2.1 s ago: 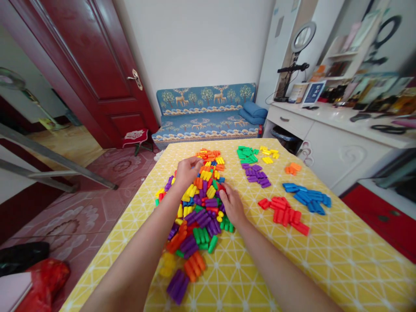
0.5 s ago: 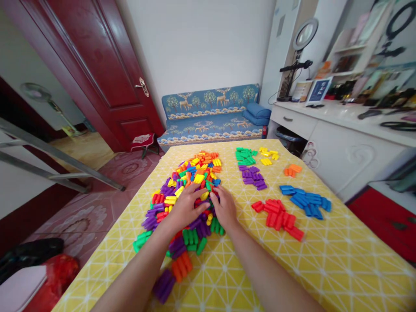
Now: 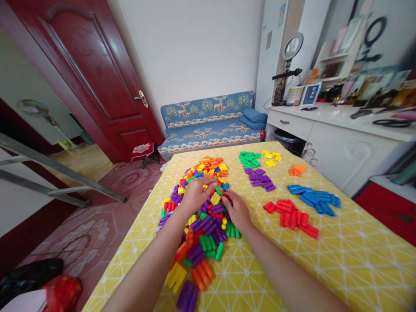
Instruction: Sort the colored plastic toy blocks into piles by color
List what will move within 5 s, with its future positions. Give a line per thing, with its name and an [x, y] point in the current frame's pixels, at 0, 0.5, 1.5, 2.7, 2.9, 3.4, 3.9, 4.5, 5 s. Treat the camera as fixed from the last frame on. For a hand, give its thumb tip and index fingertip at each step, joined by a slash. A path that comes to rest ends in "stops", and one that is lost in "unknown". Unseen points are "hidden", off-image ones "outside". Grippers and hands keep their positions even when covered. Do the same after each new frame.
heap of mixed-color blocks: [197, 217] [194, 213] [194, 209] stops
left hand: [216, 184]/[218, 184] outside/[203, 266] [218, 206]/[217, 196] stops
right hand: [223, 197]/[222, 193] [223, 197]/[222, 193] [255, 173]/[253, 170] [252, 173]/[250, 167] [248, 174]/[244, 171] [266, 182]/[267, 179] [263, 185]/[263, 183] [250, 185]/[245, 181] [260, 188]/[264, 180]

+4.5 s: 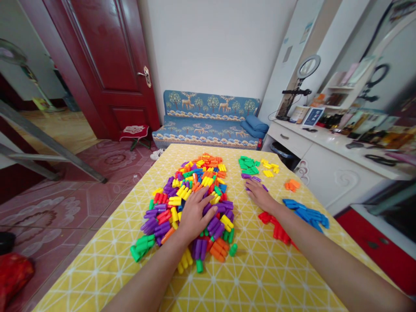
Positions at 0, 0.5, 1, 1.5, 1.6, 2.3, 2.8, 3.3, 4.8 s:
right hand: [247, 191]/[242, 186] [257, 197]/[261, 189] [259, 197]/[251, 187] [261, 197]/[248, 190] [263, 198]/[248, 190] [290, 234]/[286, 217] [269, 232]/[267, 213] [267, 213]/[259, 208] [268, 234]/[264, 219]

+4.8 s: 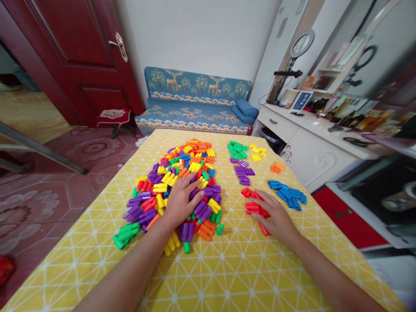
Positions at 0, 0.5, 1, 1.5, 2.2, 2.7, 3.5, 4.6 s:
right hand: [253, 212]/[250, 199] [250, 195]/[247, 188] [243, 191]/[241, 187] [253, 190]/[248, 185] [247, 200]/[245, 186] [246, 197]/[243, 185] [265, 205]/[261, 197] [254, 207]/[257, 203]

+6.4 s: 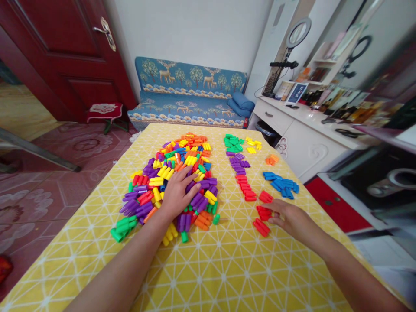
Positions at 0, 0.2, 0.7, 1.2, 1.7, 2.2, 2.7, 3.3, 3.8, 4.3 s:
red ridged block: [264, 212] [255, 207] stops
red ridged block: [261, 228] [261, 228] [260, 228] [264, 236] [256, 220] [252, 218] [257, 215] stops
red ridged block: [266, 198] [266, 198] [266, 198] [266, 198] [266, 198] [266, 198] [266, 198] [267, 203] [264, 238] [262, 235]
right hand: [272, 218]/[260, 207] [262, 212]/[254, 204] [268, 232]/[260, 225] [268, 236]/[268, 234] [262, 223]/[259, 221] [252, 221]/[243, 211] [259, 219]/[248, 210] [273, 208]/[270, 204] [270, 244]/[266, 238] [267, 239]/[262, 234]

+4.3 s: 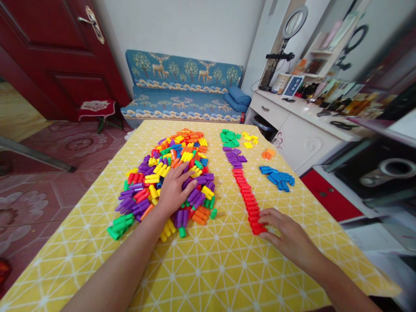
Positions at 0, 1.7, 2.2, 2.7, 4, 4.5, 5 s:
red ridged block: [258, 227] [254, 212] stops
purple ridged block: hidden [207, 178] [207, 178] [207, 178] [241, 152] stops

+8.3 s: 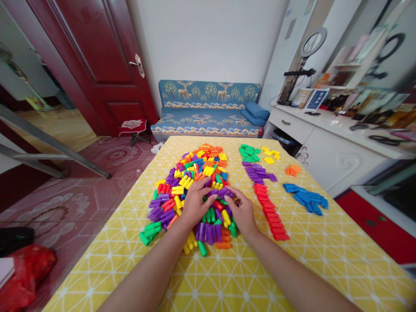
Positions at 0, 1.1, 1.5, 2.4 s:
purple ridged block: [224, 193] [222, 191] [249, 169] [263, 167]
right hand: [227, 196]/[226, 187] [225, 195]/[224, 190] [244, 174]/[245, 174] [262, 169]/[260, 163]

